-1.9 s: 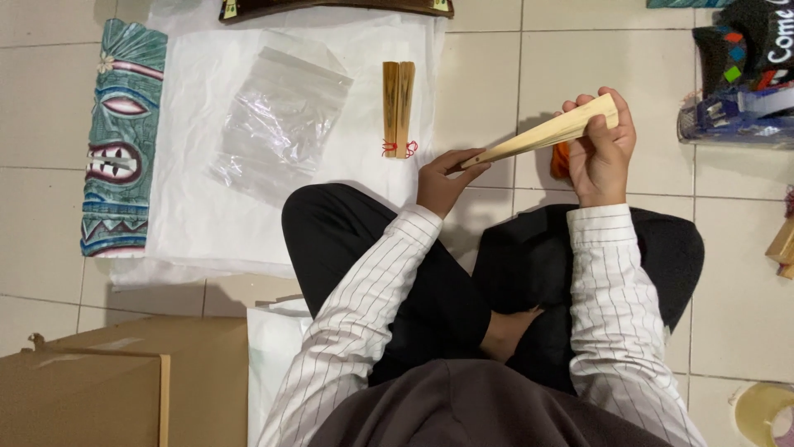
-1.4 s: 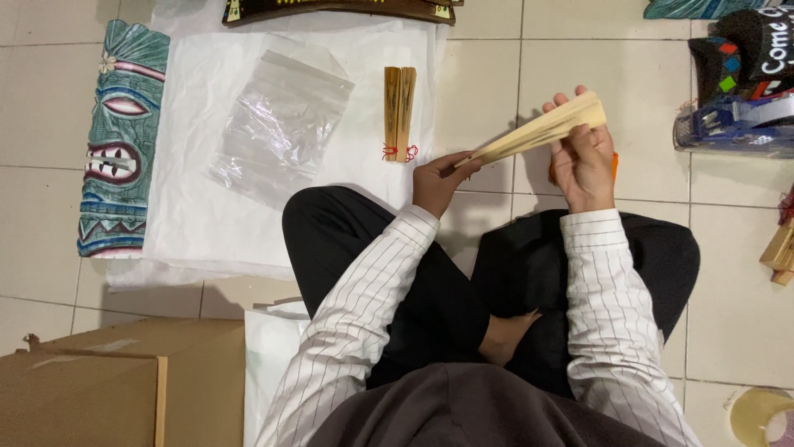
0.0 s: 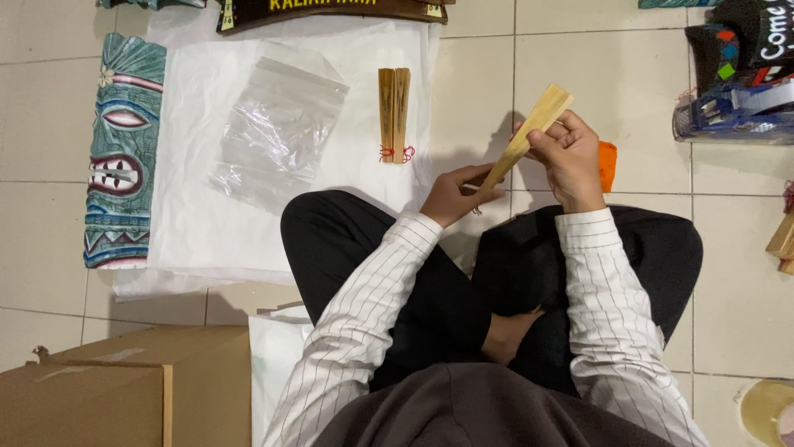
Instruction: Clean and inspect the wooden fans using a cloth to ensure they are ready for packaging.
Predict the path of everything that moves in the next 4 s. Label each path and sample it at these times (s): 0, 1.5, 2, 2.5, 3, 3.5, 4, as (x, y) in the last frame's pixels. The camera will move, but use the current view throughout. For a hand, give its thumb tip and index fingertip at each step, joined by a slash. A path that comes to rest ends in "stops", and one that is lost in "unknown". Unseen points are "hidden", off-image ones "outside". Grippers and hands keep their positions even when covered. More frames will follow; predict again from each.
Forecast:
folded wooden fan: (524, 140) (513, 155) (496, 179) (461, 156) (468, 161) (469, 164) (433, 148)
orange cloth: (604, 165) (604, 165) (604, 165) (568, 152) (534, 125) (508, 136) (449, 182)
left hand: (504, 193)/(498, 165) (500, 190)/(504, 180) (483, 171)/(503, 181) (449, 148)/(470, 147) (464, 154)/(469, 150) (467, 156)/(470, 153) (424, 144)/(435, 140)
right hand: (529, 130)/(536, 109) (559, 125)/(527, 109) (524, 148)/(503, 136) (546, 165)/(569, 126) (534, 130)/(550, 97) (507, 136)/(507, 124) (463, 186)/(444, 177)

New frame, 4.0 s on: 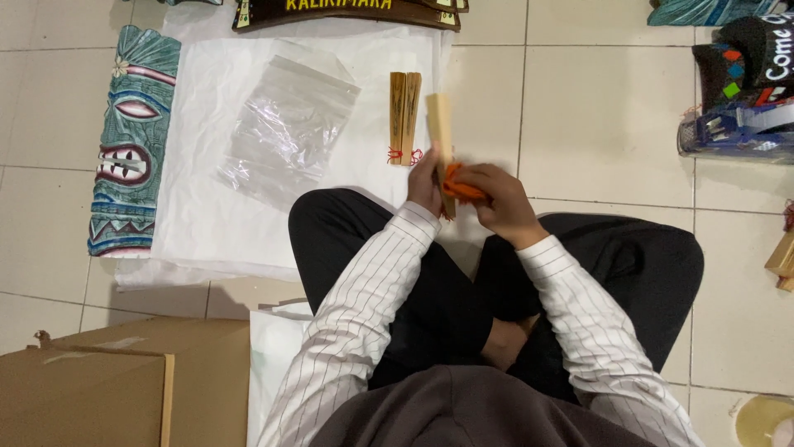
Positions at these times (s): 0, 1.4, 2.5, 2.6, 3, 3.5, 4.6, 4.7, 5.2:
folded wooden fan: (443, 151) (485, 160) (466, 172) (464, 170) (453, 167) (429, 150) (422, 154) (427, 136) (430, 136)
orange cloth: (463, 183) (519, 156) (515, 150) (505, 155) (472, 170) (454, 192) (468, 188) (485, 180) (517, 161)
left hand: (434, 147)/(445, 144) (487, 163)/(477, 145) (472, 155)/(469, 147) (467, 148)/(466, 143) (455, 140)/(461, 138) (418, 135)/(437, 137) (403, 133)/(400, 135) (426, 131)/(414, 119) (416, 132)/(399, 123)
right hand: (472, 190)/(455, 179) (519, 152)/(520, 137) (519, 144)/(520, 133) (510, 151)/(508, 142) (480, 172)/(465, 168) (473, 197)/(446, 199) (466, 202)/(447, 176) (481, 183)/(470, 163) (504, 154)/(513, 141)

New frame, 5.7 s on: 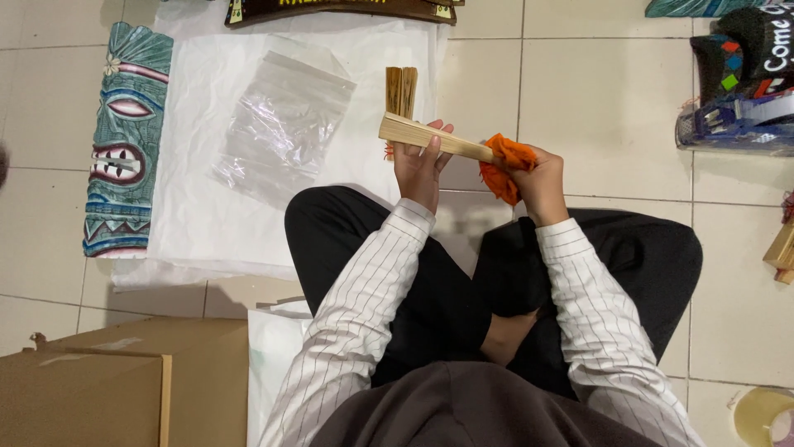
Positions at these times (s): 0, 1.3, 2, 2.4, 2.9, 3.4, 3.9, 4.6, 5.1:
folded wooden fan: (438, 140) (477, 150) (487, 165) (487, 195) (480, 171) (483, 162) (479, 164) (466, 154) (472, 161)
orange cloth: (506, 166) (537, 145) (528, 145) (526, 156) (516, 151) (538, 137) (513, 158) (549, 142) (507, 158)
left hand: (438, 136)/(414, 121) (472, 161)/(475, 131) (499, 181)/(492, 146) (500, 182)/(503, 171) (499, 175)/(489, 155) (495, 176)/(486, 151) (486, 167)/(483, 147) (482, 162)/(468, 140) (481, 163)/(477, 137)
right hand: (482, 160)/(492, 147) (541, 140)/(550, 114) (508, 168)/(520, 133) (518, 181)/(521, 144) (494, 163)/(503, 139) (561, 124)/(544, 112) (478, 167)/(497, 141) (534, 142)/(543, 119) (485, 166)/(490, 151)

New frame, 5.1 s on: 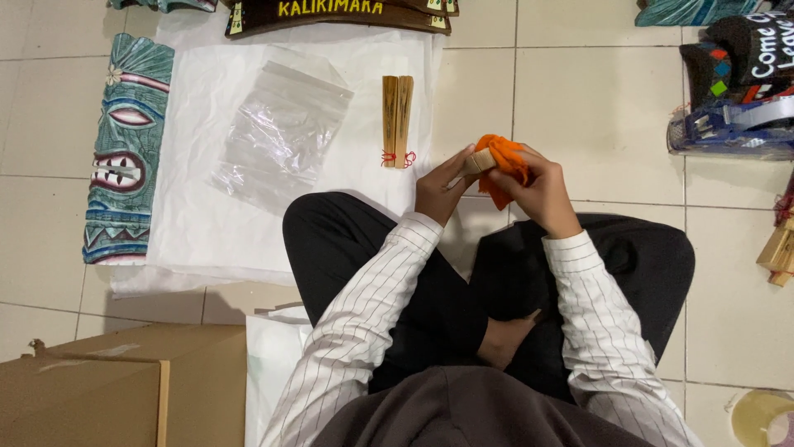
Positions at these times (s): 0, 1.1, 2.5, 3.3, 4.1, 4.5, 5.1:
folded wooden fan: (470, 169) (482, 165) (469, 168) (435, 163) (448, 175) (468, 213) (446, 176)
orange cloth: (504, 165) (552, 141) (512, 162) (476, 220) (495, 184) (471, 174) (517, 185)
left hand: (478, 170)/(474, 145) (488, 178)/(479, 149) (470, 159)/(459, 144) (408, 134)/(428, 130) (430, 137)/(460, 141) (455, 146)/(479, 150) (417, 142)/(444, 141)
right hand: (483, 173)/(488, 159) (545, 144)/(551, 124) (519, 163)/(517, 140) (497, 232)/(456, 213) (499, 185)/(504, 164) (467, 189)/(461, 169) (522, 182)/(526, 169)

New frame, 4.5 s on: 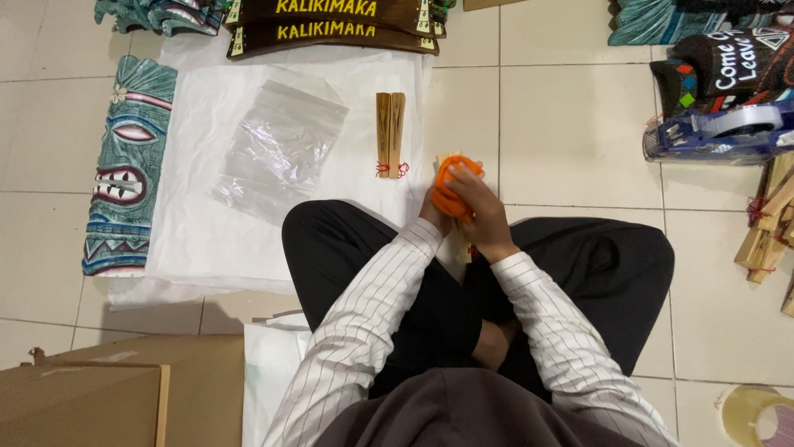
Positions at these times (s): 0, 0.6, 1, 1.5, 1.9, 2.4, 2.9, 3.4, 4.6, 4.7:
folded wooden fan: (455, 223) (433, 188) (449, 201) (447, 194) (446, 194) (451, 202) (452, 197) (445, 203) (461, 212) (455, 214)
orange cloth: (455, 185) (499, 195) (508, 185) (488, 179) (497, 178) (494, 186) (500, 180) (506, 185) (477, 172) (464, 174)
left hand: (440, 160)/(463, 163) (405, 157)/(430, 155) (461, 169)/(458, 163) (478, 180)/(458, 160) (470, 175)/(456, 161) (478, 185)/(465, 173) (485, 186)/(466, 169) (460, 166)/(459, 170) (457, 163)/(480, 166) (450, 161)/(478, 164)
right hand: (451, 199)/(445, 179) (504, 192)/(507, 179) (504, 181)/(510, 162) (506, 172)/(495, 161) (504, 177)/(508, 160) (488, 187)/(495, 170) (507, 175)/(512, 164) (498, 177)/(506, 166) (486, 185)/(469, 168) (477, 190)/(457, 172)

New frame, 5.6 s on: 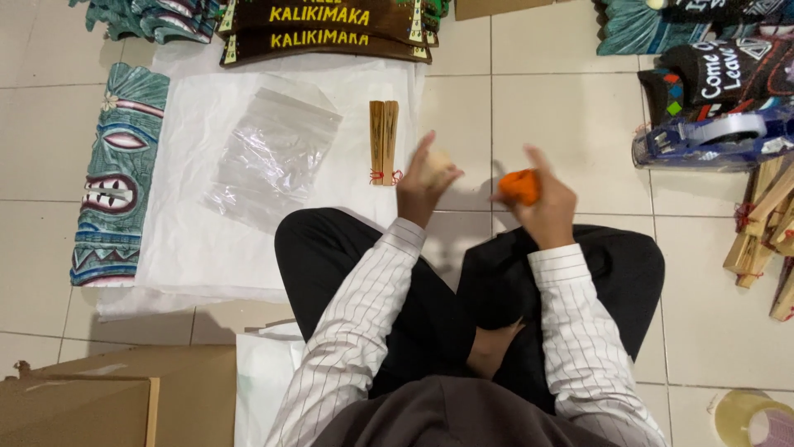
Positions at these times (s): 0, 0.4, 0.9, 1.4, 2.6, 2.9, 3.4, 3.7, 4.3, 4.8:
folded wooden fan: (433, 169) (407, 161) (428, 180) (451, 170) (479, 194) (482, 202) (467, 173) (468, 182) (468, 172) (463, 173)
orange cloth: (520, 186) (527, 179) (464, 210) (490, 206) (517, 182) (513, 185) (557, 166) (511, 177) (516, 176) (505, 179)
left hand: (465, 173)/(432, 134) (437, 155)/(394, 124) (441, 164)/(436, 158) (451, 173)/(448, 151) (476, 201)/(484, 179) (482, 200)/(479, 194) (473, 186)/(462, 168) (473, 193)/(472, 172) (465, 182)/(458, 160) (474, 186)/(462, 168)
right hand: (492, 193)/(531, 143) (501, 181)/(541, 135) (439, 224)/(442, 196) (466, 188)/(470, 191) (510, 174)/(513, 171) (501, 181)/(506, 178) (561, 174)/(569, 154) (520, 182)/(503, 168) (523, 177)/(516, 160) (521, 173)/(512, 165)

